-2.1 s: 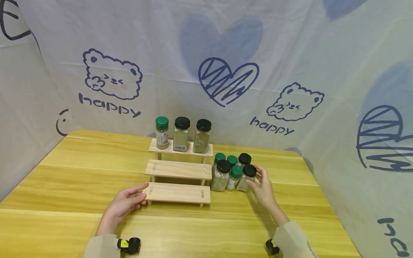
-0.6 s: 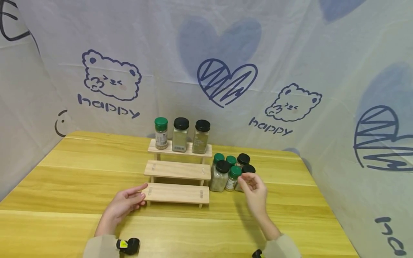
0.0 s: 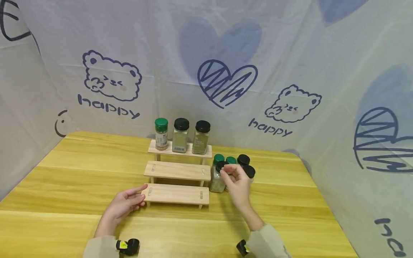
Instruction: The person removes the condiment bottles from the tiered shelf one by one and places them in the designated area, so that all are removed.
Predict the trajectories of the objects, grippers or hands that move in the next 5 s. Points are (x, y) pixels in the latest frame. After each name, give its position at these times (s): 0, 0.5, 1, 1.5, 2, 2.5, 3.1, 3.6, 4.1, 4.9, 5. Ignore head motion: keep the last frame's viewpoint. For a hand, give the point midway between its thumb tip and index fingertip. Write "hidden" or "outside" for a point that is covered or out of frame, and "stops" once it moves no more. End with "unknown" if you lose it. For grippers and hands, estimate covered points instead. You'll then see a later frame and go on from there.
black-capped jar of brown spice: (201, 138) (201, 138) (201, 138) (201, 138) (201, 137) (201, 138) (205, 139) (207, 146) (210, 156) (217, 171) (219, 174)
right hand: (221, 167) (212, 152) (205, 140) (203, 130) (200, 127) (200, 129) (204, 130) (206, 136) (210, 146) (219, 162) (220, 164)

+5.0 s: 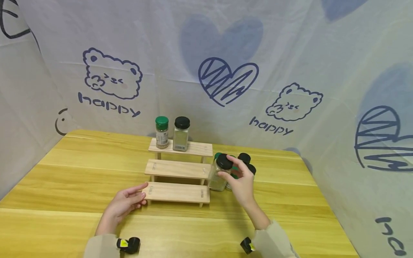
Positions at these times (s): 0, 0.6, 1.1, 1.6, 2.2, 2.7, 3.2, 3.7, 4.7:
black-capped jar of brown spice: (219, 173) (223, 184) (223, 188) stops
right hand: (221, 163) (224, 174) (223, 181) (220, 181) (220, 181) (219, 180) (220, 180) (224, 182) (212, 189)

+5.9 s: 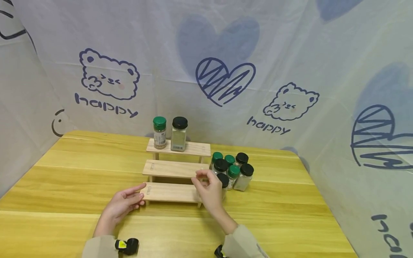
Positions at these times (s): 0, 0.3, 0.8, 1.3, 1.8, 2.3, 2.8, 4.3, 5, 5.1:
black-capped jar of pale spice: (179, 134) (179, 134) (179, 134) (179, 134) (179, 134) (179, 134) (179, 134) (191, 147) (198, 159) (198, 161)
right hand: (193, 173) (190, 166) (185, 154) (183, 141) (180, 127) (180, 123) (179, 125) (192, 136) (200, 148) (200, 150)

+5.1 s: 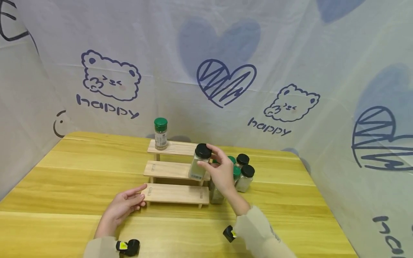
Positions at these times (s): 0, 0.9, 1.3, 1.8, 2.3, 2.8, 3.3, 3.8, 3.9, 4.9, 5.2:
black-capped jar of pale spice: (199, 162) (204, 184) (207, 190) (214, 198) (221, 204) (231, 202) (238, 195) (236, 191) stops
right hand: (201, 151) (205, 173) (209, 180) (215, 190) (223, 196) (232, 195) (238, 189) (235, 184) stops

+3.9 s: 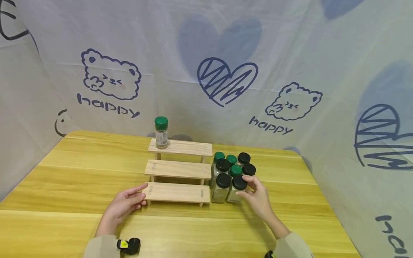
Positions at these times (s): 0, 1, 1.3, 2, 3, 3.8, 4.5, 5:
right hand: (236, 183) (234, 183) (235, 182) (241, 186) (227, 197) (208, 193) (195, 186) (189, 177)

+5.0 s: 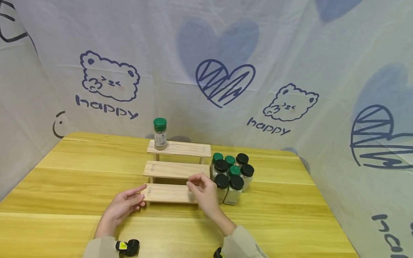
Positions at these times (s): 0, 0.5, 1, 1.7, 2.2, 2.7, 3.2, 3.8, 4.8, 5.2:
green-capped spice bottle: (160, 134) (160, 134) (160, 134) (160, 134) (160, 134) (160, 133) (161, 135) (161, 136) (178, 150) (188, 160)
right hand: (187, 178) (183, 165) (177, 154) (170, 137) (164, 127) (159, 125) (161, 126) (161, 129) (178, 140) (188, 149)

